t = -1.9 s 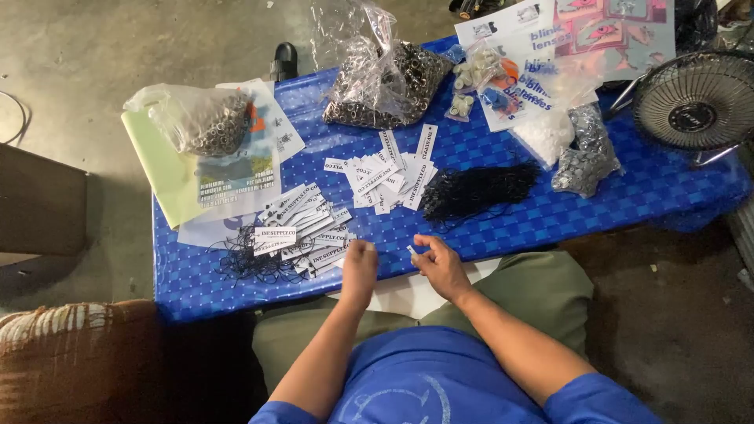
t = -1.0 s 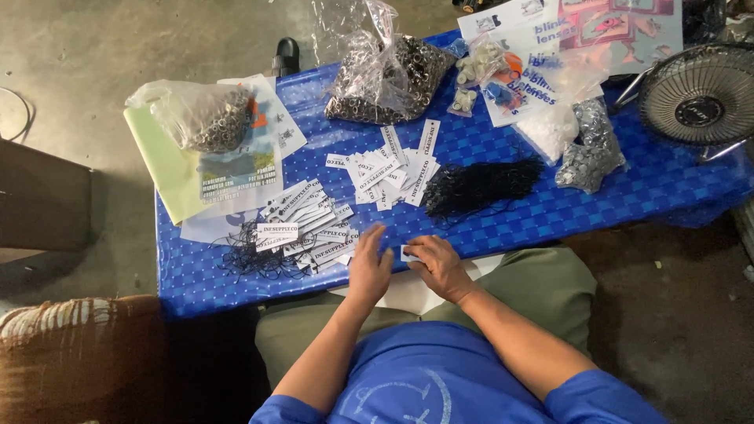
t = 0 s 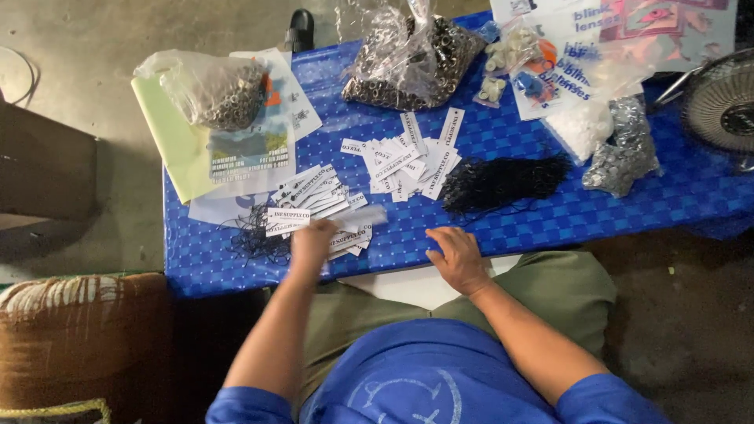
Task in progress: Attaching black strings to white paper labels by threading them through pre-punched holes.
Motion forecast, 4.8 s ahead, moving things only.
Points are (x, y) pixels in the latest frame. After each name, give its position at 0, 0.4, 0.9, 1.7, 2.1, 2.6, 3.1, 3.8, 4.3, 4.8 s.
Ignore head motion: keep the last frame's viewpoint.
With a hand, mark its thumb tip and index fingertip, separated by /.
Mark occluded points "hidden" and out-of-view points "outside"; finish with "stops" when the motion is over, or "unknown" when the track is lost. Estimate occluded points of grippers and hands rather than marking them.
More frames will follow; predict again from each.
white paper label: (357, 219) (316, 203) hidden hidden hidden hidden hidden hidden hidden hidden
thin black string: (316, 230) (258, 230) hidden hidden hidden hidden hidden hidden hidden hidden
thin black string: hidden hidden hidden (434, 231) (428, 233) (422, 250) (429, 250) (420, 248) (429, 253) (438, 241)
left hand: (341, 231)/(338, 230) (291, 216)/(283, 209) (229, 230)/(227, 215) (416, 270)/(420, 241) (412, 257)/(407, 233) (416, 245)/(407, 247) (428, 261)/(419, 263) (430, 262)/(423, 252) (428, 262)/(422, 265) (414, 262)/(406, 268)
right hand: (426, 250)/(427, 234) (428, 252)/(428, 239) (430, 249)/(428, 237) (443, 242)/(451, 220) (444, 240)/(442, 222) (429, 253)/(422, 256) (432, 249)/(428, 252) (424, 249)/(425, 252) (440, 233)/(438, 237) (469, 217)/(465, 219)

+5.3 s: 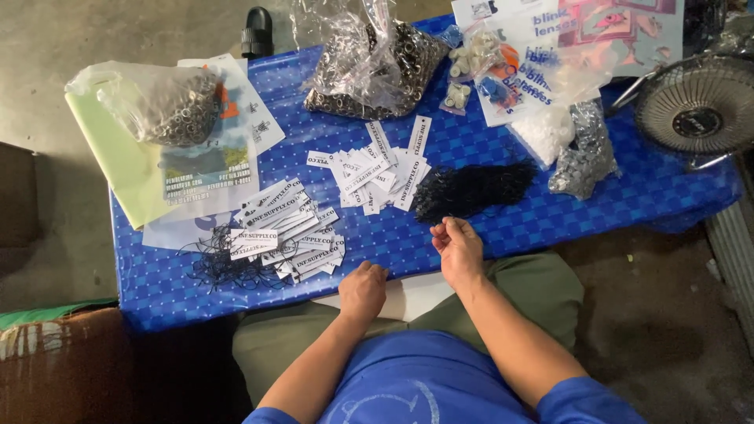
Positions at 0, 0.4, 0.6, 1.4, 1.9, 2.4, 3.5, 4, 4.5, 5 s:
white paper label: (365, 178) (365, 178) (365, 178) (377, 175) (383, 245) (397, 278) (402, 290) (404, 282) (406, 272) (404, 268)
thin black string: (415, 245) (421, 233) (411, 242) (403, 248) (408, 245) (406, 259) (394, 264) (384, 264) (377, 260) (387, 265)
left hand: (385, 273)/(377, 282) (386, 248)/(368, 232) (377, 222)/(367, 205) (364, 186)/(362, 192) (380, 252)/(383, 227) (396, 286)/(401, 259) (385, 267)/(388, 270) (376, 263)/(378, 265) (354, 247)/(360, 251) (385, 266)/(385, 265)
right hand: (450, 220)/(446, 221) (423, 234)/(420, 235) (411, 246)/(409, 248) (406, 241)/(406, 249) (411, 244)/(408, 249) (412, 258)/(410, 265) (401, 270)/(397, 279) (390, 279)/(385, 270) (400, 274)/(395, 282) (400, 279)/(394, 274)

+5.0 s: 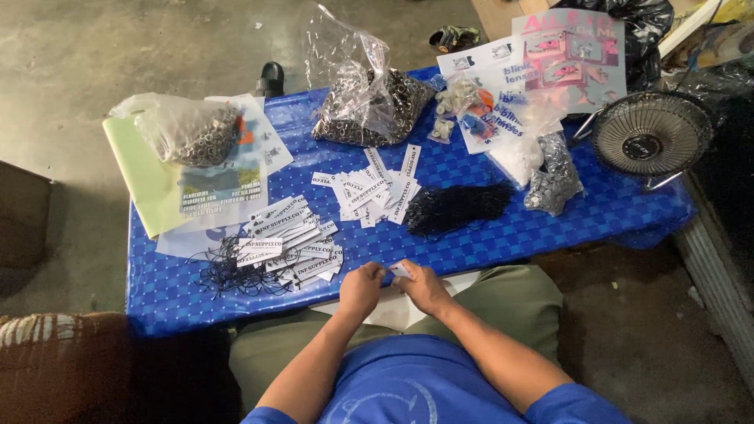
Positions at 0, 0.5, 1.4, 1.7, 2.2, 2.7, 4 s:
white paper label: (401, 272) (406, 270) (394, 286) (330, 260) (279, 233) hidden hidden
thin black string: (385, 270) (372, 271) (371, 289) (275, 279) hidden hidden hidden
left hand: (384, 273)/(383, 273) (350, 274)/(350, 276) (377, 290)/(377, 291) (293, 257)/(298, 270) (237, 261)/(238, 249) (378, 266)/(379, 245) (413, 239)/(409, 236)
right hand: (397, 281)/(392, 278) (401, 276)/(395, 263) (383, 299)/(390, 277) (393, 276)/(395, 261) (406, 265)/(407, 256) (422, 258)/(425, 245) (434, 252)/(429, 246)

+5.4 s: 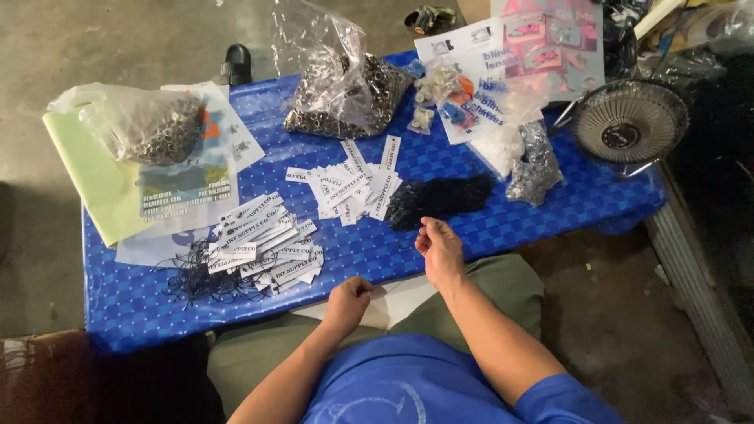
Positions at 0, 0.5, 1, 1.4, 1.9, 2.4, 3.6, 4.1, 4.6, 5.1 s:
white paper label: (346, 188) (346, 188) (346, 188) (346, 188) (346, 188) (344, 190) (373, 277) (366, 278) (369, 287) (370, 285)
thin black string: (398, 254) (379, 258) (378, 263) (375, 262) (375, 255) (377, 254) (383, 260) (382, 261) (377, 262) (370, 263)
left hand: (365, 296)/(371, 292) (377, 259)/(375, 260) (375, 263)/(373, 272) (372, 260)/(368, 272) (359, 232)/(352, 228) (342, 202)/(331, 202) (366, 267)/(366, 258) (362, 265)/(362, 258) (374, 274)/(375, 262) (365, 268)/(360, 269)
right hand: (430, 223)/(424, 222) (379, 258)/(381, 262) (381, 268)/(381, 271) (376, 267)/(378, 271) (378, 256)/(379, 261) (377, 251)/(379, 259) (386, 262)/(386, 268) (385, 263)/(385, 266) (378, 267)/(381, 271) (374, 269)/(372, 277)

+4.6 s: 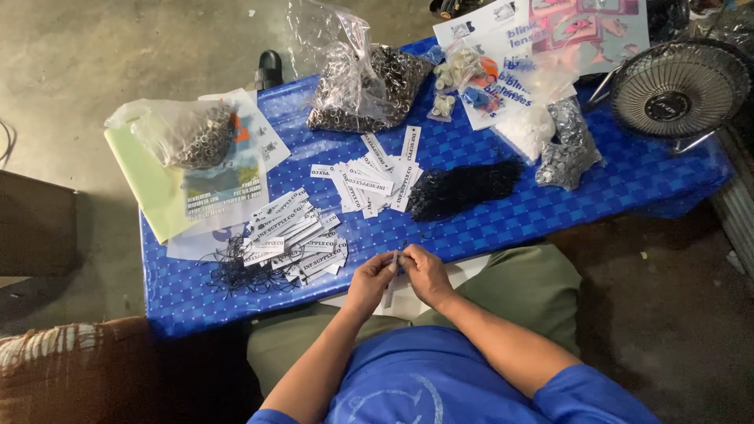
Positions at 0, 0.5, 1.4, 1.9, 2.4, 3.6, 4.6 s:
white paper label: (391, 278) (392, 276) (412, 276) (410, 274) (401, 260) (400, 269) (281, 231)
thin black string: (399, 253) (392, 254) (375, 248) (372, 250) (384, 254) (377, 272) (242, 256)
left hand: (396, 265)/(397, 253) (388, 260)/(383, 260) (350, 238)/(352, 244) (343, 248)/(347, 251) (374, 258)/(371, 246) (394, 275)/(390, 281) (248, 261)/(245, 245)
right hand: (401, 258)/(404, 262) (396, 260)/(394, 268) (408, 251)/(407, 259) (405, 253)/(402, 254) (399, 259)/(390, 248) (406, 266)/(396, 246) (453, 228)/(456, 217)

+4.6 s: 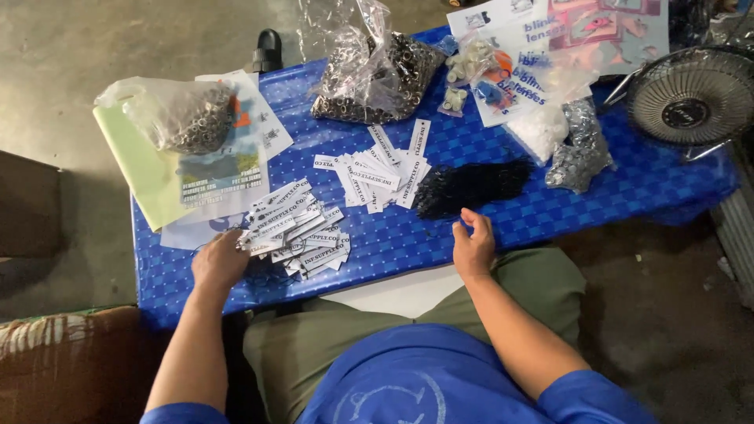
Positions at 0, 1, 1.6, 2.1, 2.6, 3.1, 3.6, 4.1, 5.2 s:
white paper label: (375, 177) (375, 177) (375, 177) (375, 177) (375, 177) (375, 177) (383, 180) (380, 185) (403, 256)
thin black string: (462, 219) (400, 249) (404, 255) (415, 246) (420, 240) (427, 232) (422, 235) (420, 234) (407, 247)
left hand: (246, 251)/(243, 235) (396, 268)/(397, 248) (398, 255)/(393, 255) (393, 280)/(387, 286) (387, 279)/(384, 280) (389, 234)/(380, 225) (380, 193)/(384, 178) (380, 199)/(377, 189) (404, 259)/(406, 249)
right hand: (458, 225)/(461, 214) (410, 252)/(407, 254) (411, 261)/(406, 269) (451, 227)/(443, 225) (455, 216)/(453, 216) (428, 227)/(429, 234) (425, 233)/(428, 235) (421, 232)/(425, 235) (410, 251)/(408, 257)

